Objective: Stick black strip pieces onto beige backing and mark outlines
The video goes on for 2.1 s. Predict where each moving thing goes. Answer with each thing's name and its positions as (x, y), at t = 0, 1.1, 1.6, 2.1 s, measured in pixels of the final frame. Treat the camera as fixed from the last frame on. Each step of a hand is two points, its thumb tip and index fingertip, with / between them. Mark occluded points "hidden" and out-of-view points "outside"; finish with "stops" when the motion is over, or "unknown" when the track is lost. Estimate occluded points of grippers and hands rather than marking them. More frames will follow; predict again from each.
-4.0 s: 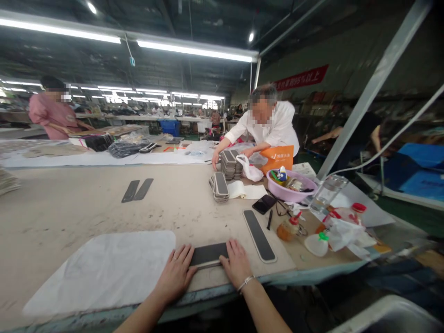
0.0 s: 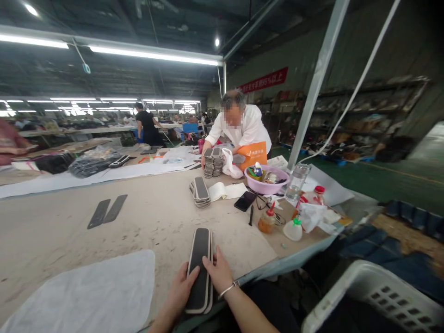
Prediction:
stack of black strips on beige backing: (202, 279) (203, 189) (204, 189) hidden
black strip on beige backing: (200, 266) (203, 183) stops
left hand: (199, 266)/(199, 263) (205, 181)/(202, 185) (202, 185)/(198, 184) (215, 252)/(214, 243)

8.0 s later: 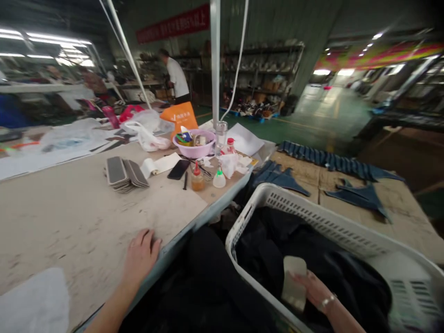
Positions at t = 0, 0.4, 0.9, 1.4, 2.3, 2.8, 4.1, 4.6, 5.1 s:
beige backing piece with black reverse: hidden (229, 237) (104, 237) (104, 254) (114, 241) (119, 236) (106, 242) stops
bunch of beige and black backing pieces: hidden (256, 242) (139, 210) (154, 215) (146, 230) (143, 231) (151, 233) stops
left hand: (161, 241)/(156, 231) (157, 247)/(165, 229) (71, 256)/(71, 257) (72, 285)/(88, 276) (111, 276)/(107, 258) (95, 274)/(111, 247) outside outside outside

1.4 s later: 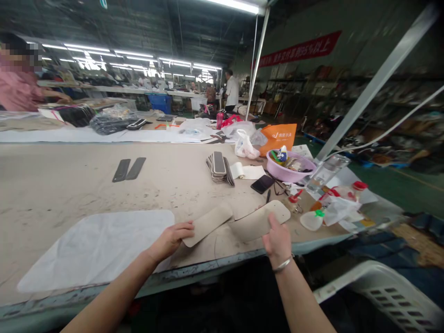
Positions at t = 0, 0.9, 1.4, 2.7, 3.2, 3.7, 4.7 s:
beige backing piece with black reverse: (207, 225) (209, 217) (214, 216) (205, 214) stops
bunch of beige and black backing pieces: (259, 221) (231, 224) (233, 225) (238, 232) stops
black strip piece: (136, 168) (136, 168) (136, 168) (136, 168) (138, 166) (137, 167) (195, 242)
left hand: (188, 234)/(196, 234) (201, 244)/(201, 227) (194, 234)/(206, 221) (154, 186)/(155, 188) (134, 179)/(135, 181) (140, 177)/(138, 177) (176, 227)/(169, 235)
right hand: (274, 212)/(272, 207) (253, 218)/(262, 207) (221, 230)/(221, 218) (233, 222)/(233, 210) unknown

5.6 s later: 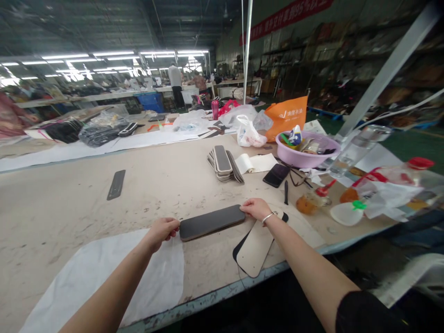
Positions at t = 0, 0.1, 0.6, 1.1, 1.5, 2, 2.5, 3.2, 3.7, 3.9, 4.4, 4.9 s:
left hand: (181, 224)/(178, 230) (181, 225)/(178, 230) (182, 224)/(181, 230) (185, 225)/(182, 229) (185, 224)/(183, 229) (186, 224)/(182, 229) (179, 225)/(179, 224) (180, 237)/(185, 233) (182, 236)/(186, 234) stops
right hand: (241, 208)/(243, 209) (240, 208)/(242, 209) (238, 208)/(240, 210) (238, 208)/(240, 210) (239, 208)/(240, 210) (238, 208)/(240, 210) (239, 209)/(240, 210) (239, 209)/(240, 210) (239, 209)/(240, 209) (238, 209)/(240, 209) (206, 232)/(205, 213) (222, 225)/(227, 206)

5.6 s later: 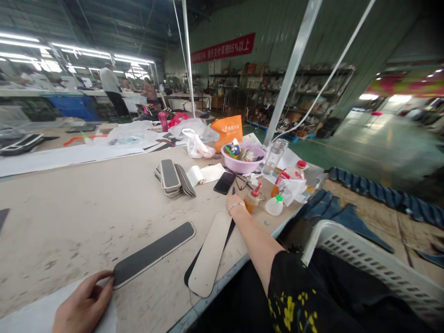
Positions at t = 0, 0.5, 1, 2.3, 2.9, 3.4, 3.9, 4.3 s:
black pen: (234, 192) (236, 205) (294, 233) (277, 227) (270, 238) (244, 228) (221, 231) (208, 241)
right hand: (231, 200)/(231, 195) (239, 222)/(229, 216) (296, 244)/(289, 236) (289, 239)/(277, 236) (275, 248)/(267, 246) (252, 242)/(240, 239) (228, 244)/(218, 242) (211, 259)/(210, 258)

